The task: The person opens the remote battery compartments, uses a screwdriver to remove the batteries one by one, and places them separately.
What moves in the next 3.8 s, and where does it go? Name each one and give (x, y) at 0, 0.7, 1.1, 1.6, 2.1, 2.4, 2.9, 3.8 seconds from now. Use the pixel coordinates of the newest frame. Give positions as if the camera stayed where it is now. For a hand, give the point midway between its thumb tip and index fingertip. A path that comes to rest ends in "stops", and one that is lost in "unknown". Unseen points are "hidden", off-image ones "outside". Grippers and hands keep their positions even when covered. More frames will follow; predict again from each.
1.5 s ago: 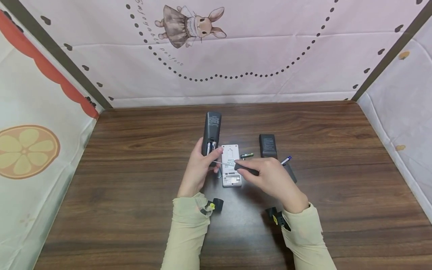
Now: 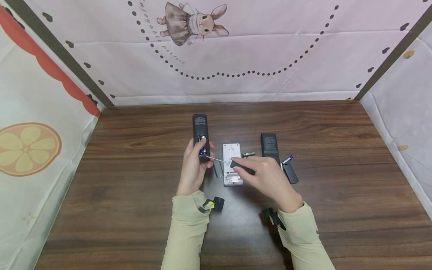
small black remote control: (200, 137) (206, 142) (209, 142) (212, 143) (212, 143) (205, 146) (204, 159) (203, 160)
black-handled screwdriver: (233, 164) (249, 153) (250, 152) (251, 152) (250, 153) (250, 152) (254, 151) (299, 159)
blue and silver battery: (201, 151) hidden hidden hidden hidden (210, 163) hidden hidden
blue and silver battery: (205, 150) hidden hidden hidden hidden (213, 164) stops
left hand: (196, 137) (198, 144) (197, 147) (199, 148) (200, 149) (197, 152) (193, 168) (191, 161)
right hand: (225, 164) (241, 154) (243, 153) (243, 152) (242, 153) (243, 153) (248, 153) (288, 159)

